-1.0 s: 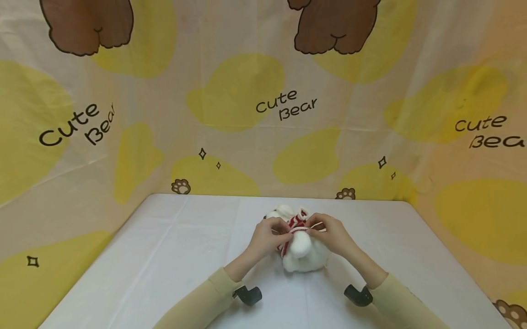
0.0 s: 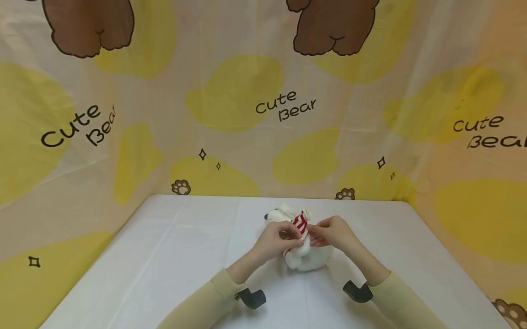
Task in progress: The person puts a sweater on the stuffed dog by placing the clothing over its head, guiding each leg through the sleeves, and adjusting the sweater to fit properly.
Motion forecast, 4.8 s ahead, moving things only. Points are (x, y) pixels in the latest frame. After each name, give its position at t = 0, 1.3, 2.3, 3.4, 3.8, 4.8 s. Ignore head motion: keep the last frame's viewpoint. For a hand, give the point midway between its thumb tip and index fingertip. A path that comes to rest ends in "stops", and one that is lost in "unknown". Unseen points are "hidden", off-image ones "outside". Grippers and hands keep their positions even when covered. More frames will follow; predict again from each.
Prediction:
white stuffed dog: (303, 250) (299, 247) (293, 238) (297, 243) stops
red and white striped sweater: (300, 225) (294, 236) (302, 239) stops
left hand: (299, 242) (281, 237) (301, 267) (286, 235) (281, 241) (294, 240)
right hand: (307, 232) (313, 248) (312, 242) (309, 251) (312, 253) (304, 224)

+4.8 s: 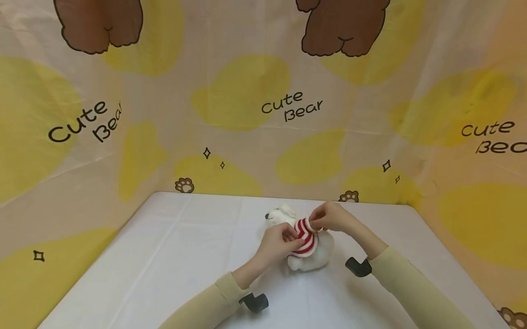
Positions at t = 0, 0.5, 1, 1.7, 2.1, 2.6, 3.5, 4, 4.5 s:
left hand: (298, 241) (298, 242) (299, 241) (300, 246) (296, 240) (299, 236) (299, 243) (290, 254) (289, 249)

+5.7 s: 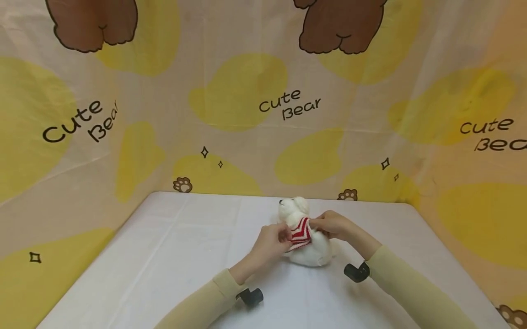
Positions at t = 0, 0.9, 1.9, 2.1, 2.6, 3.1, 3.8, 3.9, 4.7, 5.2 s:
white stuffed dog: (306, 239) (305, 240) (303, 239) (303, 239) (304, 237) (294, 239) (306, 241) (309, 242) (312, 248) (309, 249)
red and white striped sweater: (300, 233) (292, 232) (289, 230) (289, 230) (294, 224) (300, 222) (310, 224) (313, 224) (312, 233) (307, 234)
left hand: (286, 243) (284, 223) (277, 230) (280, 240) (285, 232) (283, 218) (296, 224) (300, 226) (291, 226) (289, 232)
right hand: (307, 229) (311, 232) (308, 228) (306, 220) (309, 220) (311, 237) (324, 231) (327, 228) (322, 237) (314, 232)

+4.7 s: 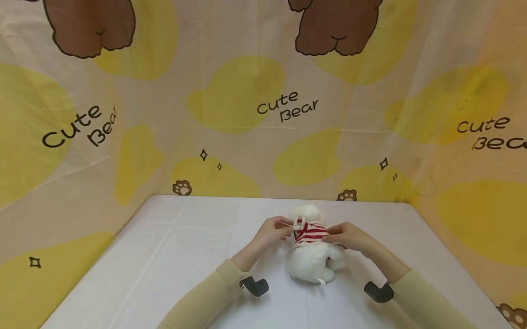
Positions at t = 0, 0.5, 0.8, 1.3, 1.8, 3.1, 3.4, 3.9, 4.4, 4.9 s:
red and white striped sweater: (311, 234) (306, 235) (303, 236) (300, 236) (302, 236) (305, 236) (302, 235) (300, 236) (305, 235) (305, 237)
right hand: (321, 238) (313, 233) (311, 230) (314, 237) (320, 235) (319, 233) (312, 229) (311, 238) (321, 233) (317, 231)

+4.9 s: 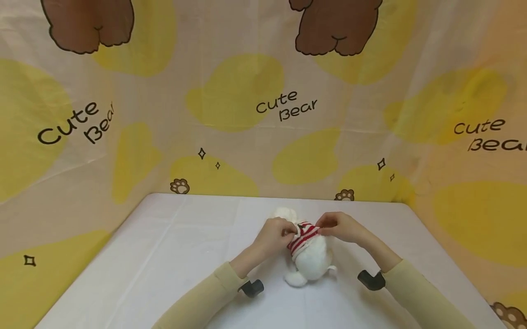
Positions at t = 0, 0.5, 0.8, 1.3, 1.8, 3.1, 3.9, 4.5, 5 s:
right hand: (316, 231) (311, 234) (308, 232) (309, 232) (307, 229) (316, 243) (315, 244) (318, 250) (317, 251)

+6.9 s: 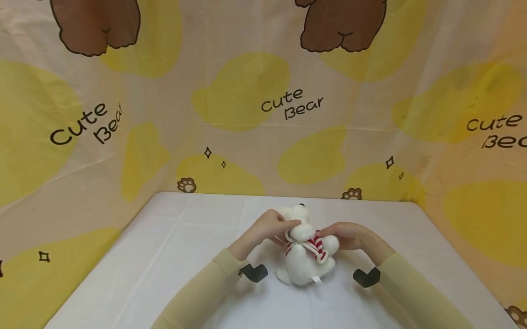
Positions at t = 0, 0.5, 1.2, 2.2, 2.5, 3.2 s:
white stuffed dog: (301, 249) (301, 232) (305, 212) (297, 230) (296, 229) (302, 229)
red and white striped sweater: (313, 247) (309, 241) (304, 230) (311, 243) stops
left hand: (291, 229) (294, 221) (288, 216) (279, 237) (274, 229) (299, 211)
right hand: (312, 239) (309, 229) (314, 221) (313, 237) (314, 232) (297, 209)

